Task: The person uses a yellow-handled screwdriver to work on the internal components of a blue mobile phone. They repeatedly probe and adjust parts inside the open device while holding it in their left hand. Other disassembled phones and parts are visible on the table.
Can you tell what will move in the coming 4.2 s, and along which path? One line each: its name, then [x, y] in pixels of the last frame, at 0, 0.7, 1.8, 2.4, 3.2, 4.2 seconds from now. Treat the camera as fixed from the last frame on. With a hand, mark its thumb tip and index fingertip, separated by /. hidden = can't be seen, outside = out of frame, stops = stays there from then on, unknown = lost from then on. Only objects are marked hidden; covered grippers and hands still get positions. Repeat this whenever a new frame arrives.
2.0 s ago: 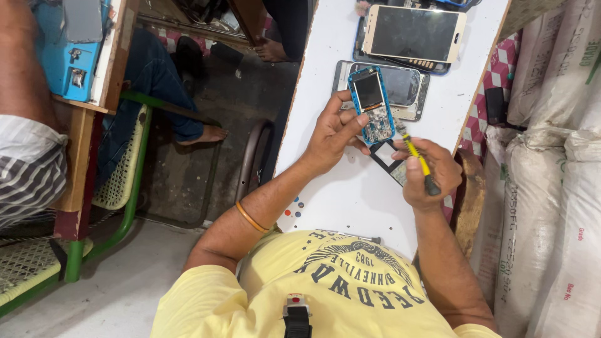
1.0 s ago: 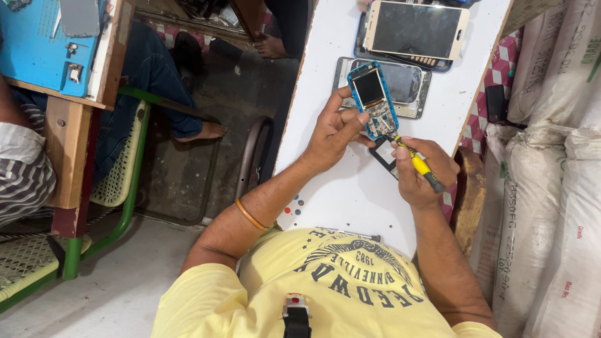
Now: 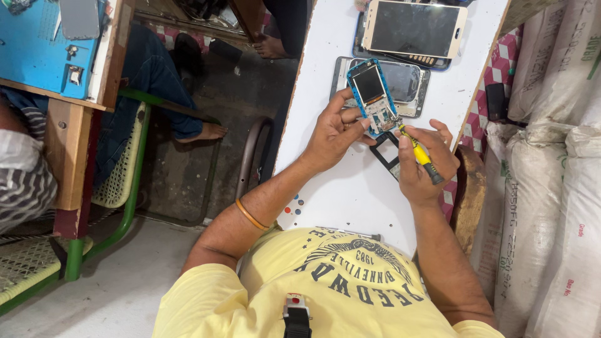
yellow-handled screwdriver: [419, 153] [419, 155] [427, 153] [416, 154] [418, 156] [407, 158]
left hand: [365, 122]/[363, 88] [363, 114]/[358, 89] [369, 121]/[355, 77] [370, 126]/[358, 79] [363, 119]/[359, 77] [369, 125]/[365, 82]
right hand: [401, 138]/[405, 131] [404, 140]/[406, 135] [414, 138]/[417, 129] [398, 138]/[404, 129] [404, 140]/[409, 132] [391, 142]/[397, 133]

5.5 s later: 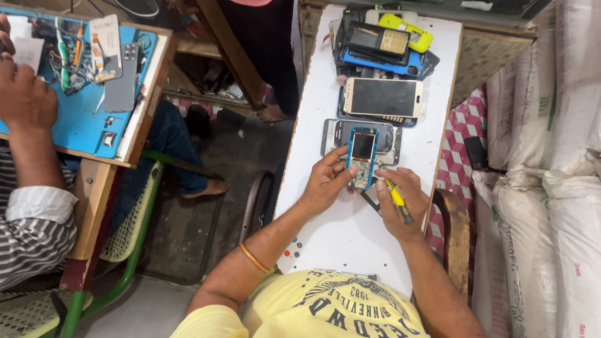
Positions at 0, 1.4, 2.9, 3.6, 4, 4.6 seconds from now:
opened blue mobile phone: [361, 158] [359, 160] [360, 162] [362, 162] [358, 159] [364, 173]
left hand: [354, 169]/[355, 147] [356, 174]/[357, 161] [366, 187]/[361, 160] [366, 186]/[362, 161] [361, 178]/[358, 158] [361, 183]/[370, 174]

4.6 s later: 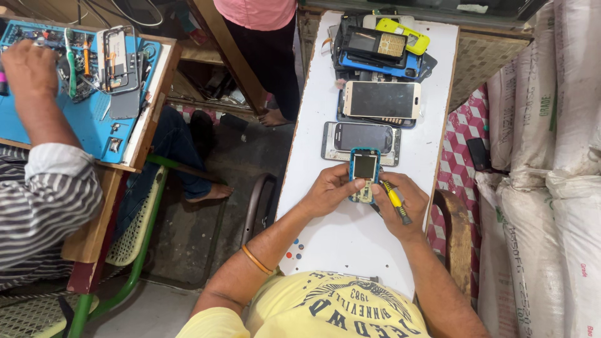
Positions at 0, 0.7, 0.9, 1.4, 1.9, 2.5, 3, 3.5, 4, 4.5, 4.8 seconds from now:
yellow-handled screwdriver: [393, 197] [398, 198] [399, 196] [397, 194] [397, 196] [405, 193] [395, 191] stops
right hand: [375, 186]/[382, 176] [373, 188]/[380, 182] [375, 188]/[381, 179] [373, 186]/[381, 176] [379, 183]/[384, 169] [387, 182]/[390, 165] [366, 189]/[384, 162] [368, 190]/[387, 165] [367, 190]/[387, 165] [372, 184]/[385, 166] [372, 183]/[382, 167]

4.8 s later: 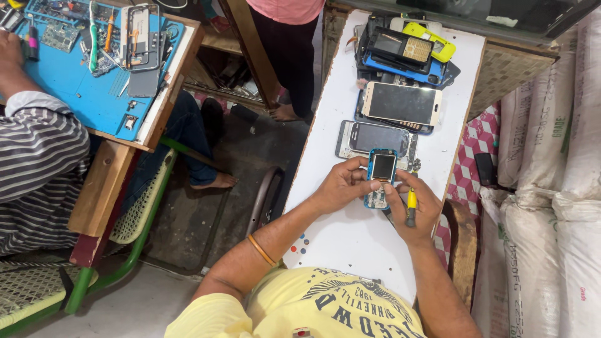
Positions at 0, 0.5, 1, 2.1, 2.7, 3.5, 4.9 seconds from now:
opened blue mobile phone: [380, 178] [379, 173] [373, 165] [370, 165] [376, 172] [379, 172] [372, 156]
yellow-handled screwdriver: [412, 197] [417, 198] [407, 200] [400, 203] [411, 201] [407, 199] [395, 205]
left hand: [377, 184]/[379, 171] [375, 178]/[378, 167] [367, 167]/[372, 158] [366, 166]/[373, 156] [370, 174]/[377, 157] [371, 176]/[381, 159] [365, 170]/[359, 139]
right hand: [387, 186]/[399, 171] [402, 190]/[404, 171] [381, 192]/[391, 177] [372, 197]/[383, 181] [385, 191]/[397, 178] [381, 194]/[392, 179] [384, 192]/[386, 180]

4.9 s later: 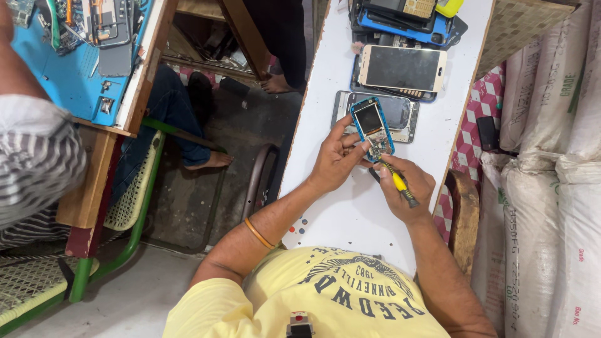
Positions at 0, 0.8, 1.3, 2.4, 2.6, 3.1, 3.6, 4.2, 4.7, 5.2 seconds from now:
opened blue mobile phone: [372, 130] [359, 121] [363, 126] [362, 122] [365, 120] [359, 109] [368, 117] [373, 122] stops
yellow-handled screwdriver: [397, 180] [408, 184] [405, 179] [410, 191] [419, 180] [401, 182] [395, 181] [399, 183] [406, 183] [405, 185]
left hand: [365, 145]/[357, 112] [354, 137]/[347, 109] [357, 140]/[352, 109] [354, 134]/[351, 108] [357, 134]/[353, 107] [353, 131]/[341, 99] [358, 139]/[351, 106] [361, 145]/[357, 111] stops
right hand: [385, 168]/[387, 155] [397, 168]/[396, 162] [394, 166]/[394, 156] [396, 175]/[397, 170] [405, 165]/[404, 157] [386, 170]/[388, 158] [380, 170]/[383, 158] [384, 171]/[386, 161] [391, 169]/[391, 160] [390, 168]/[391, 161]

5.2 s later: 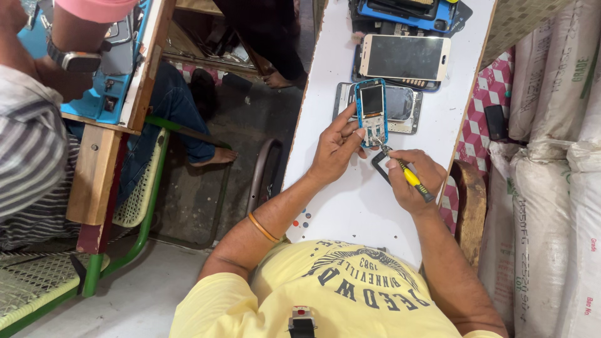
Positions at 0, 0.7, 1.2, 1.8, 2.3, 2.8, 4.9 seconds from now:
opened blue mobile phone: [372, 113] [370, 110] [369, 109] [373, 117] [379, 124] [393, 149] [360, 181]
yellow-handled screwdriver: [409, 176] [412, 173] [409, 171] [416, 168] [411, 166] [420, 165] [391, 188]
left hand: [361, 132]/[357, 101] [361, 129]/[360, 102] [361, 130]/[359, 101] [363, 132]/[364, 106] [365, 139]/[368, 112] [375, 160]/[381, 137] [249, 135]/[153, 67]
right hand: [394, 158]/[395, 151] [395, 154]/[400, 145] [392, 155]/[395, 147] [401, 149]/[401, 141] [392, 149]/[396, 138] [400, 149]/[402, 143] [373, 182]/[366, 173]

